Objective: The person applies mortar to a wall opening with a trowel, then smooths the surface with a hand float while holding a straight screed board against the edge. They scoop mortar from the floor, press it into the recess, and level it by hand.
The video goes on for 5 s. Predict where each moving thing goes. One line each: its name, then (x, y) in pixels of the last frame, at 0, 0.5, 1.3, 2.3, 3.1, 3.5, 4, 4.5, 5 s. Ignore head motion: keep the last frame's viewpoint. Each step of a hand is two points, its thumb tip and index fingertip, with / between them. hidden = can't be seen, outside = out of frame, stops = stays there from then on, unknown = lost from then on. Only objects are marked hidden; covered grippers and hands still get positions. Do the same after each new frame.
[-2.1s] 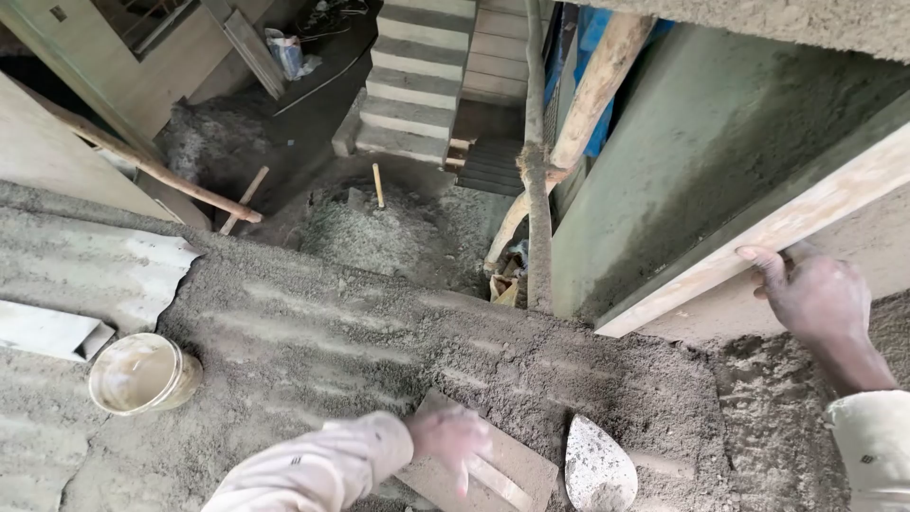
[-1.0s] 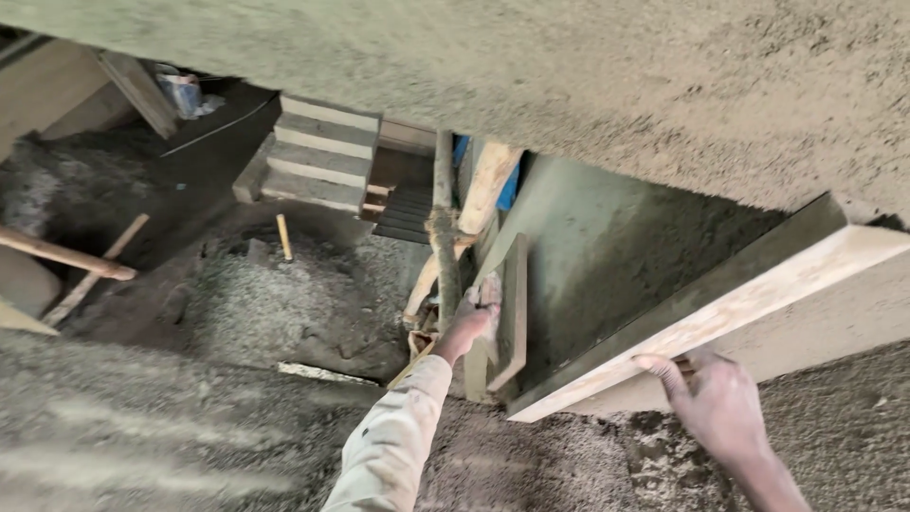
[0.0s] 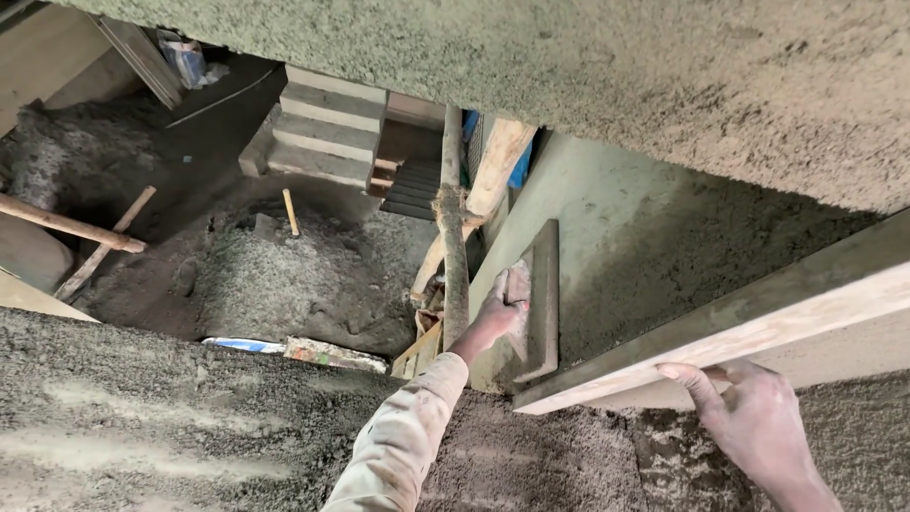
wooden hand float: (535, 303) (536, 311) (541, 309) (535, 308) (547, 292) (590, 243) (619, 209) (657, 229) (659, 235)
long straight screed board: (725, 327) (726, 326) (738, 319) (712, 322) (720, 317) (703, 320) (684, 319) (688, 315) (686, 311)
left hand: (527, 306)/(504, 269) (525, 319)/(507, 276) (532, 312)/(507, 275) (527, 312)/(502, 275) (537, 296)/(510, 268) (577, 231)/(541, 200) (596, 154)/(593, 151) (633, 169)/(604, 156) (639, 186)/(623, 170)
right hand: (674, 373)/(713, 370) (679, 365)/(706, 370) (672, 357)/(694, 374) (630, 346)/(673, 364) (639, 350)/(668, 363) (641, 356)/(652, 364) (637, 356)/(652, 373) (639, 353)/(651, 351) (636, 344)/(656, 339)

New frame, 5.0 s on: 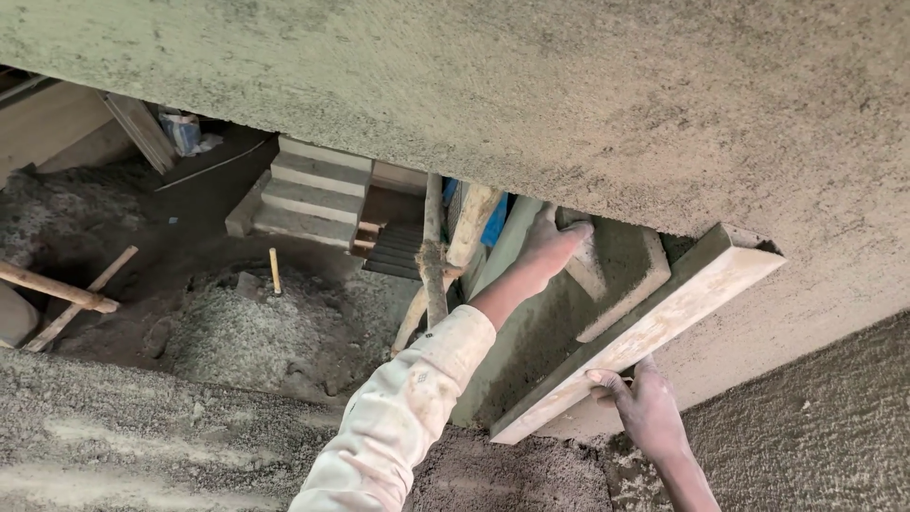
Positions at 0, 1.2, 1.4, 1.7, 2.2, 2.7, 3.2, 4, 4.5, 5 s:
wooden hand float: (611, 270) (599, 274) (579, 284) (549, 281) (589, 262) (591, 263) (585, 268) (588, 281) stops
left hand: (591, 229)/(579, 216) (581, 234)/(568, 219) (565, 254)/(539, 209) (535, 262)/(511, 229) (572, 223)/(566, 204) (569, 216)/(567, 213) (559, 235)/(538, 201) (568, 244)/(549, 212) (571, 249)/(542, 209) (568, 252)/(541, 210)

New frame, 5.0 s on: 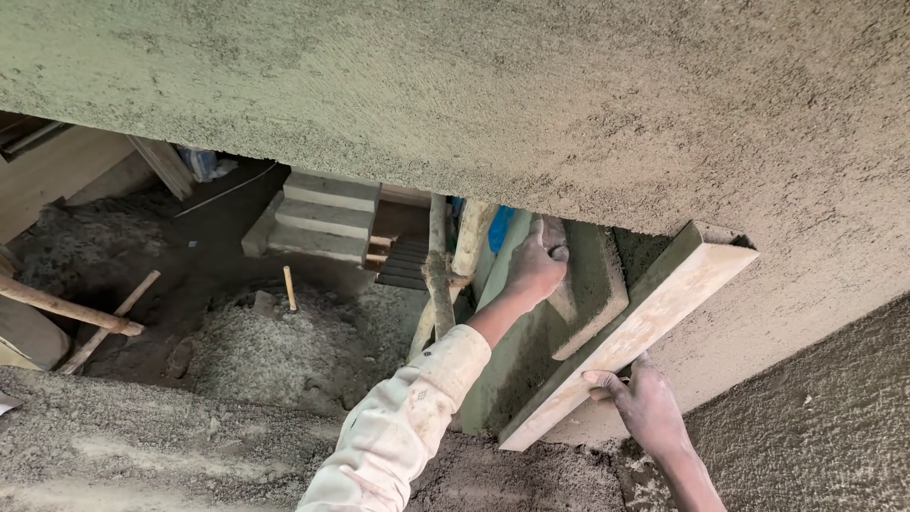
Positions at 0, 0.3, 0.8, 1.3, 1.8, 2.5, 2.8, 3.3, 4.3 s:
wooden hand float: (583, 284) (584, 287) (583, 287) (584, 286) (583, 285) (538, 292) (489, 354) (497, 339) (506, 350)
long straight screed board: (628, 336) (629, 338) (626, 338) (626, 339) (627, 335) (637, 332) (655, 325) (658, 337) (656, 318)
left hand: (561, 255)/(533, 215) (559, 256)/(533, 215) (561, 255)/(532, 214) (564, 256)/(535, 215) (562, 256)/(534, 216) (523, 280)/(503, 242) (479, 349)/(467, 321) (490, 337)/(472, 312) (497, 354)/(477, 322)
right hand: (600, 371)/(612, 368) (597, 372)/(612, 365) (596, 372)/(606, 374) (609, 371)/(613, 361) (596, 369)/(617, 376) (602, 369)/(621, 388) (612, 373)/(636, 413) (614, 386)/(645, 413) (611, 369)/(638, 400)

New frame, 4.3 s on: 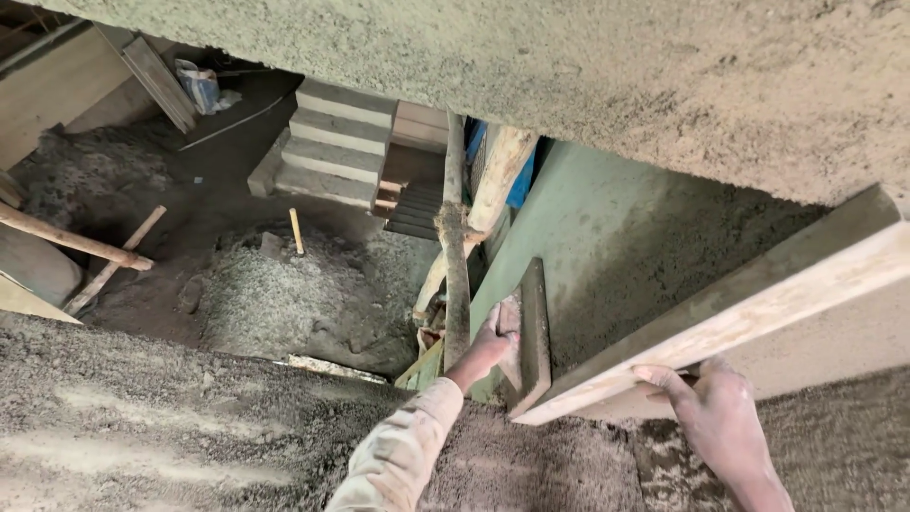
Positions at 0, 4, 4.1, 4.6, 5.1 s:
wooden hand float: (526, 337) outside stops
metal mason's trowel: hidden outside outside (467, 432) (479, 416)
long straight screed board: (718, 320) (661, 350) (662, 341) (703, 323) (677, 340)
left hand: (517, 341)/(495, 304) outside outside (404, 511)/(415, 469) (448, 480)/(440, 438)
right hand: (656, 375)/(686, 413) (677, 359)/(730, 402) (662, 362)/(726, 410) (666, 362)/(719, 404) (664, 366)/(724, 420)

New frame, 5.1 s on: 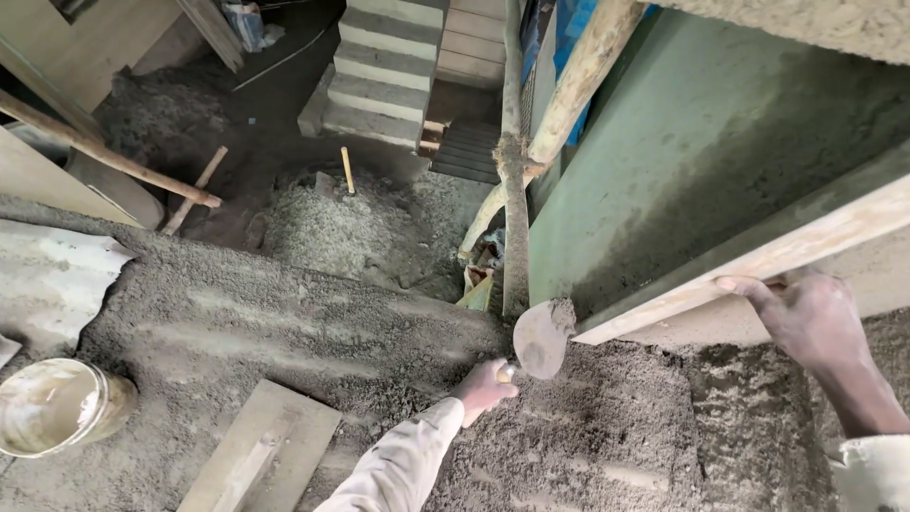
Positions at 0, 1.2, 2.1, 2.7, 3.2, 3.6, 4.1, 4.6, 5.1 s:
metal mason's trowel: (540, 340) (567, 313) (572, 333) (441, 386) (484, 392) (570, 314) (622, 327) (568, 313) (626, 298)
long straight screed board: (746, 260) (745, 263) (736, 266) (728, 272) (750, 255) (768, 245) (743, 261) (762, 253) (758, 259)
left hand: (515, 392)/(503, 359) (535, 360)/(539, 353) (513, 380)/(514, 363) (398, 421)/(387, 411) (442, 431)/(431, 419) (541, 368)/(538, 351) (554, 389)/(560, 359) (534, 365)/(540, 345) (571, 367)/(574, 339)
right hand: (732, 284)/(789, 330) (748, 285)/(787, 328) (757, 282)/(804, 323) (745, 279)/(796, 325) (737, 279)/(782, 316) (736, 280)/(761, 289) (736, 283)/(780, 323) (737, 282)/(778, 317) (738, 280)/(786, 325)

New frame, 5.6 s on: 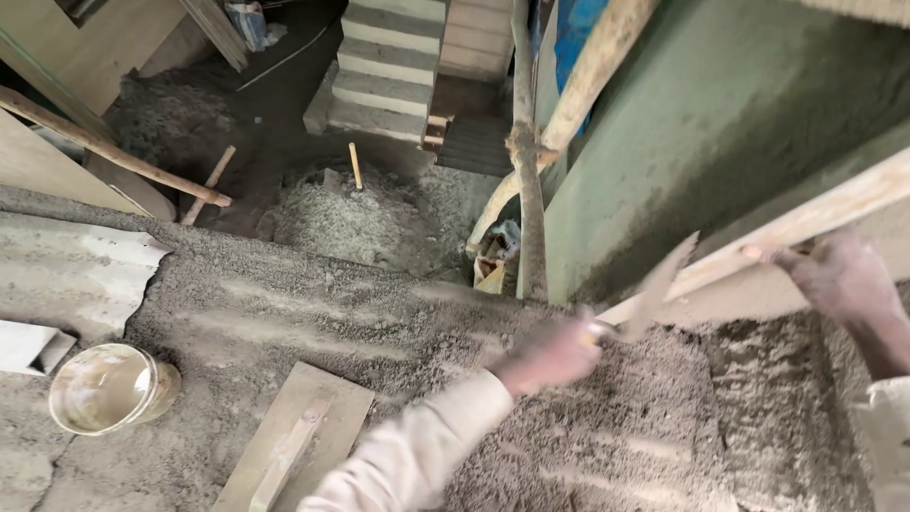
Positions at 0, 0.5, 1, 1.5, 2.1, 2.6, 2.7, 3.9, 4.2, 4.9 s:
metal mason's trowel: (657, 289) (463, 366) (524, 381) (565, 345) (668, 271) (646, 268) (627, 266) (652, 233) (688, 245) (633, 237)
long straight screed board: (761, 242) (762, 239) (774, 231) (803, 218) (771, 225) (779, 224) (781, 225) (795, 217) stops
left hand: (583, 353)/(583, 332) (423, 394)/(407, 389) (495, 413)/(481, 412) (535, 390)/(531, 369) (610, 355)/(609, 328) (591, 337)/(587, 319) (583, 330)/(577, 311) (601, 301)/(594, 274) (617, 319)/(627, 303) (595, 298)/(592, 276)
right hand: (768, 254)/(808, 291) (770, 252)/(825, 294) (755, 254)/(809, 295) (752, 259)/(799, 298) (742, 260)/(796, 298) (751, 259)/(798, 296) (750, 259)/(799, 297) (738, 262)/(785, 297) (742, 261)/(780, 298) (751, 258)/(771, 279)

